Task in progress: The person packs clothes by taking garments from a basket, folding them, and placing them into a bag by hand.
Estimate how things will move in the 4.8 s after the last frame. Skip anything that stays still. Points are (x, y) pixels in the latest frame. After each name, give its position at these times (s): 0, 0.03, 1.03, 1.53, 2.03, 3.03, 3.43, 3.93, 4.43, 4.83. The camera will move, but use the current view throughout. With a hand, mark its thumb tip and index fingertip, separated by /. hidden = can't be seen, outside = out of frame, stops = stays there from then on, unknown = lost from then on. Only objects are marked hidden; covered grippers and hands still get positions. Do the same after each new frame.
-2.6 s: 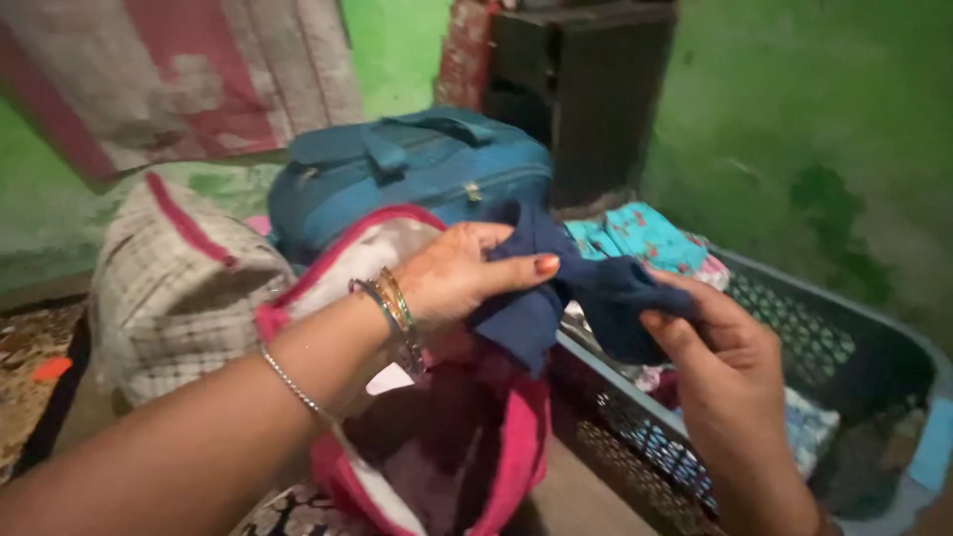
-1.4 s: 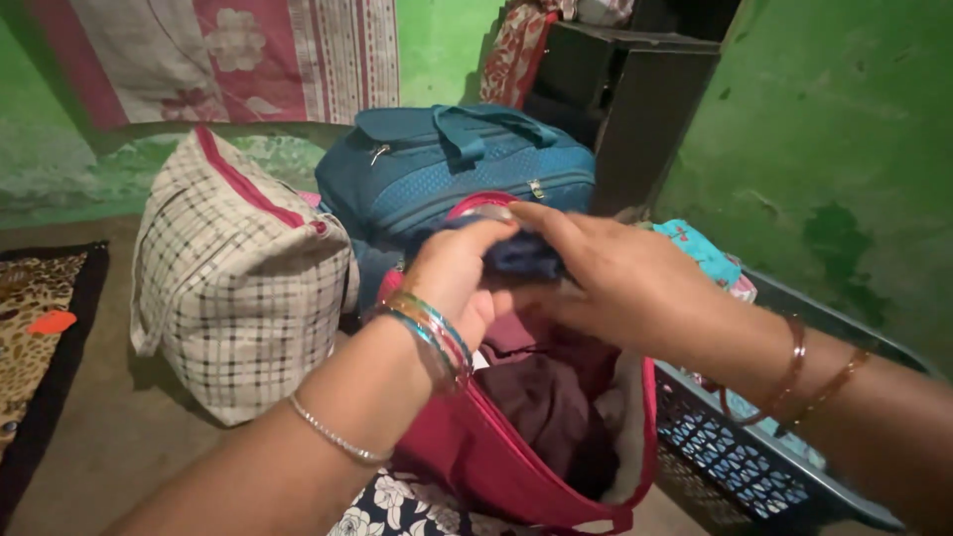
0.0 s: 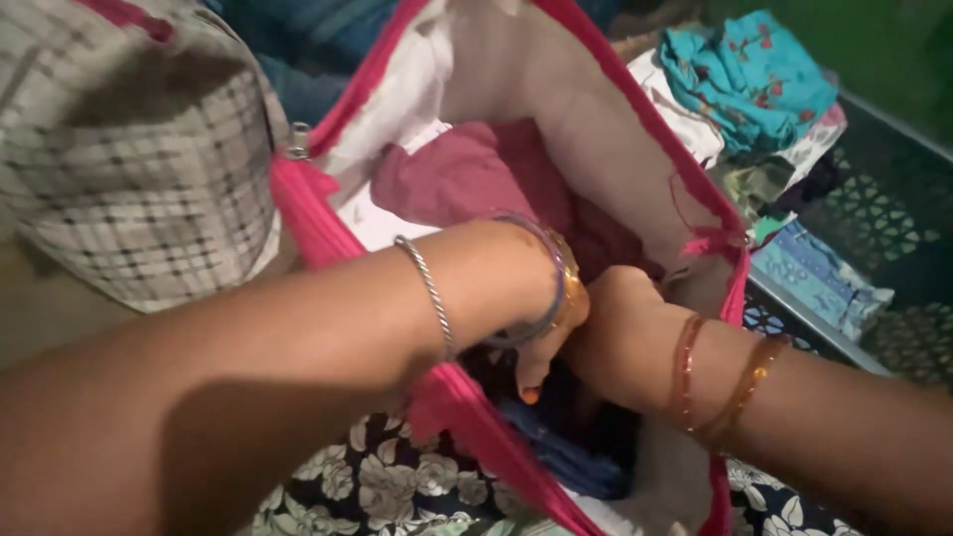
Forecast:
navy blue garment: (573, 439) (570, 438) (544, 340) (586, 283) stops
turquoise floral shirt: (752, 77) (752, 77) (752, 77) (752, 77) (765, 47) (908, 75) outside hidden hidden hidden
left hand: (521, 392)/(516, 332) (520, 389)/(516, 331) (497, 339)/(470, 298) (803, 74)/(801, 76) (787, 124)/(784, 120) outside unknown
right hand: (583, 400)/(575, 365) (585, 398)/(577, 366) (678, 174)/(666, 152) (819, 202)/(810, 205) (804, 224)/(795, 221) unknown

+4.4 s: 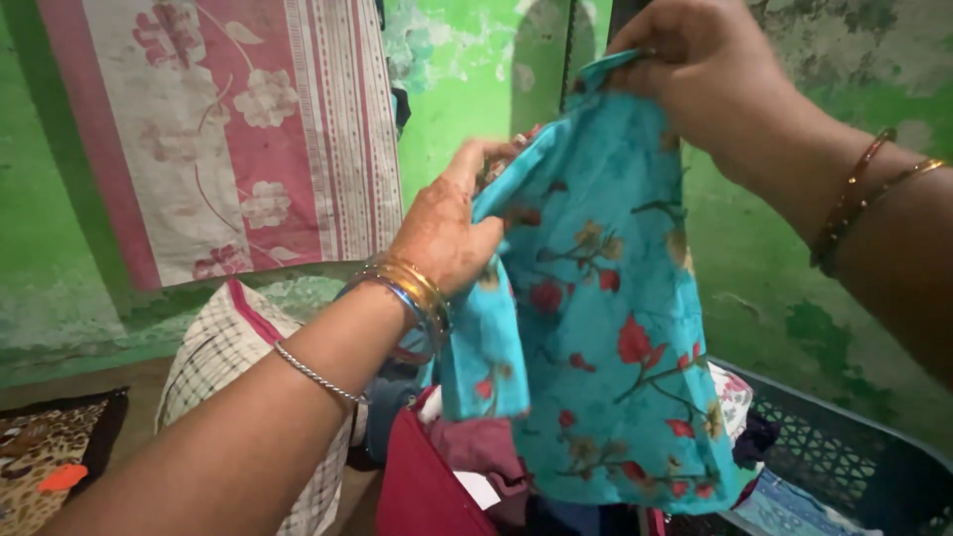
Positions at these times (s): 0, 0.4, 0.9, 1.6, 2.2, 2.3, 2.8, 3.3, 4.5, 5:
turquoise floral shirt: (596, 305) (537, 273) (481, 319) (503, 471) (469, 477) (476, 485) (480, 491) (465, 478) stops
turquoise floral pants: (655, 383) (655, 383) (655, 383) (655, 383) (655, 383) (655, 383) (655, 383) (655, 383) (649, 377) (722, 365)
pink zippered bag: (484, 476) (484, 476) (484, 476) (525, 516) (529, 509) (525, 509) (527, 510) (515, 508) (503, 460) (503, 460)
left hand: (496, 225)/(523, 157) (526, 180)/(545, 169) (478, 257)/(477, 259) (478, 384)/(471, 372) (446, 372)/(467, 386) (451, 381)/(466, 385) (456, 408)/(463, 405) (485, 445)/(476, 422) (668, 417)/(669, 413) (732, 326)/(720, 314)
right hand: (615, 78)/(611, 67) (573, 98)/(557, 74) (594, 178)/(568, 198) (545, 530)/(478, 478) outside/(448, 497) outside/(455, 525) outside/(438, 533) (519, 460)/(502, 430) (736, 497)/(735, 500) (760, 405)/(800, 364)

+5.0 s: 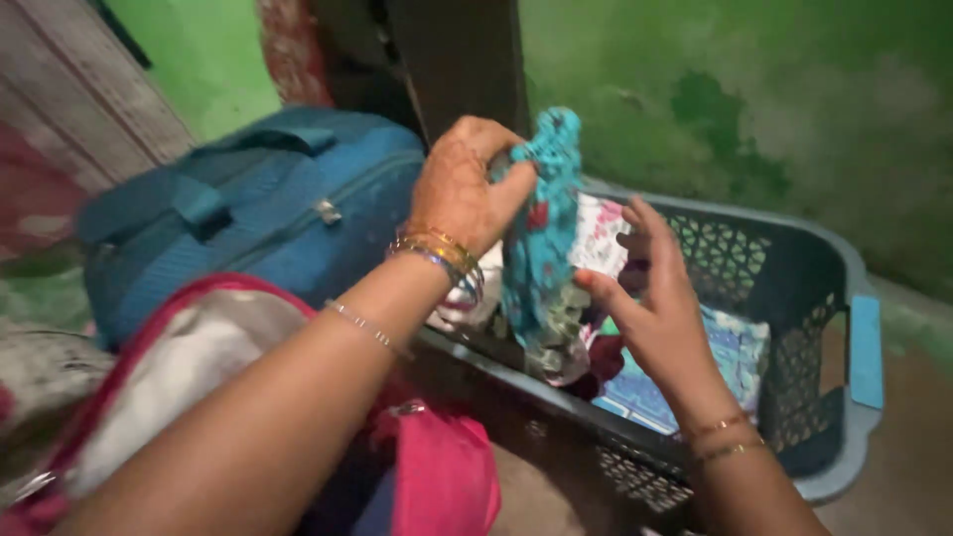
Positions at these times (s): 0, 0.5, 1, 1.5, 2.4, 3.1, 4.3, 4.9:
turquoise floral pants: (543, 223) (504, 228) (196, 200) outside outside (314, 427) (360, 405) (275, 467)
left hand: (534, 168)/(521, 153) (309, 55)/(320, 94) unknown
right hand: (583, 278)/(634, 198) (614, 112)/(562, 125) unknown

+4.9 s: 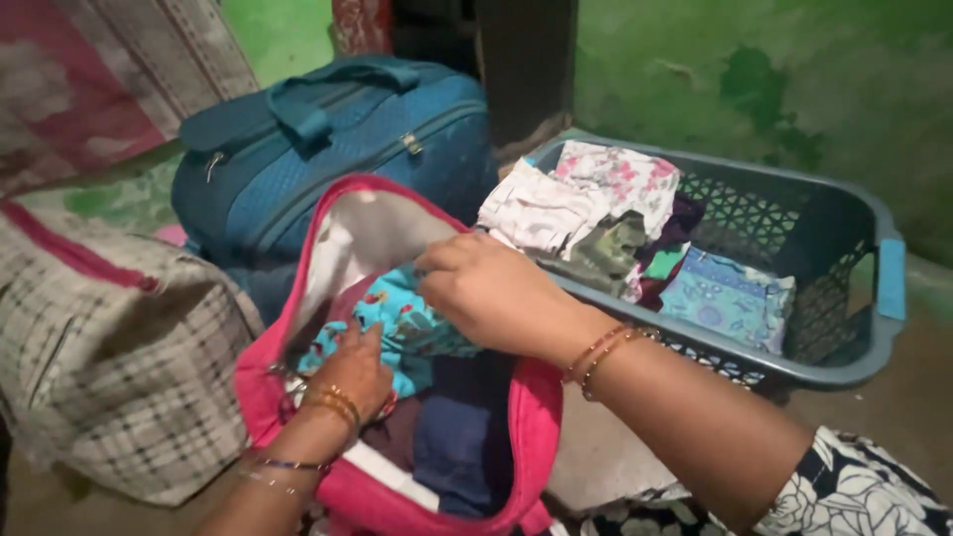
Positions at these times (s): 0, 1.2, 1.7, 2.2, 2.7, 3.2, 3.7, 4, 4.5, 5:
turquoise floral pants: (405, 316) (371, 300) stops
white collared baby shirt: (539, 208) (552, 199) (510, 41) (448, 135) (257, 110) (358, 215) (366, 242) (411, 276) (439, 325) (447, 363)
left hand: (381, 364)/(374, 320) (522, 150)/(508, 147) outside outside (274, 127)/(259, 70) outside/(224, 54) (225, 52)/(270, 49) (361, 164)/(392, 171) (400, 292)/(375, 279) (371, 321)/(398, 330)
right hand: (434, 302)/(429, 294) (606, 199)/(619, 172) (574, 136)/(568, 109) outside outside outside (474, 17)/outside (434, 184)/(449, 166) (506, 237)/(498, 246) (484, 285)/(472, 282)

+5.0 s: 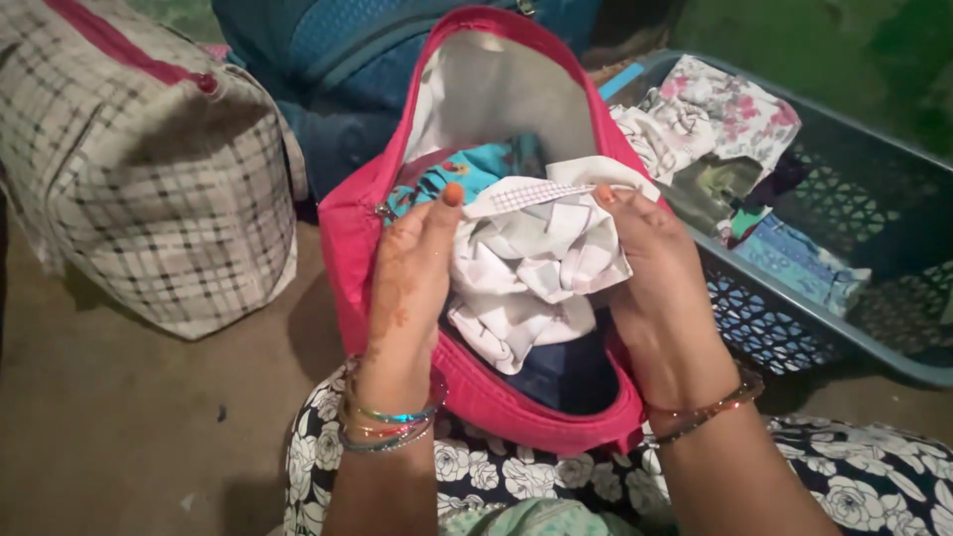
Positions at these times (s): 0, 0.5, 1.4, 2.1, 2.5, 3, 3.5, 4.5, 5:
white collared baby shirt: (533, 268) (549, 267) (528, 249) (526, 254) (542, 251) (549, 246) (558, 142) outside outside
left hand: (455, 198)/(479, 218) (463, 242)/(474, 229) (434, 250)/(420, 208) (421, 235)/(432, 196) (483, 261)/(486, 228) (485, 207)/(480, 178) (512, 24)/outside outside outside
right hand: (601, 189)/(581, 183) (634, 193)/(612, 186) (626, 239)/(636, 175) (633, 229)/(622, 185) (634, 215)/(615, 186) (618, 229)/(600, 177) (637, 101)/(597, 84) outside outside

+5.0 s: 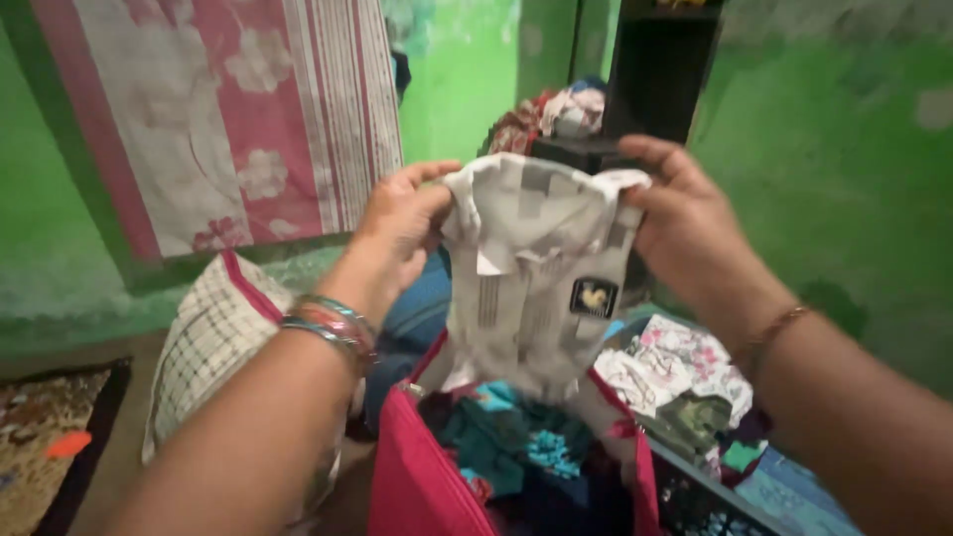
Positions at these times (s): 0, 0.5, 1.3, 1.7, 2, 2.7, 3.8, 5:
white collared baby shirt: (533, 275) (539, 494) (552, 457) outside (551, 526) outside hidden (550, 486)
white baby shorts with straps: (643, 375) (643, 375) (643, 375) (643, 375) (643, 375) (643, 375) (643, 373) (738, 392)
left hand: (460, 190)/(466, 165) (489, 454)/(514, 448) (516, 515)/(518, 503) outside/(519, 535) outside outside (650, 408)/(648, 409) (723, 248)/(714, 264)
right hand: (624, 189)/(616, 145) (566, 457)/(541, 434) (603, 448)/(583, 438) (596, 512)/(590, 492) outside/(574, 533) outside/(540, 488) (713, 462)/(704, 456) (752, 384)/(732, 390)

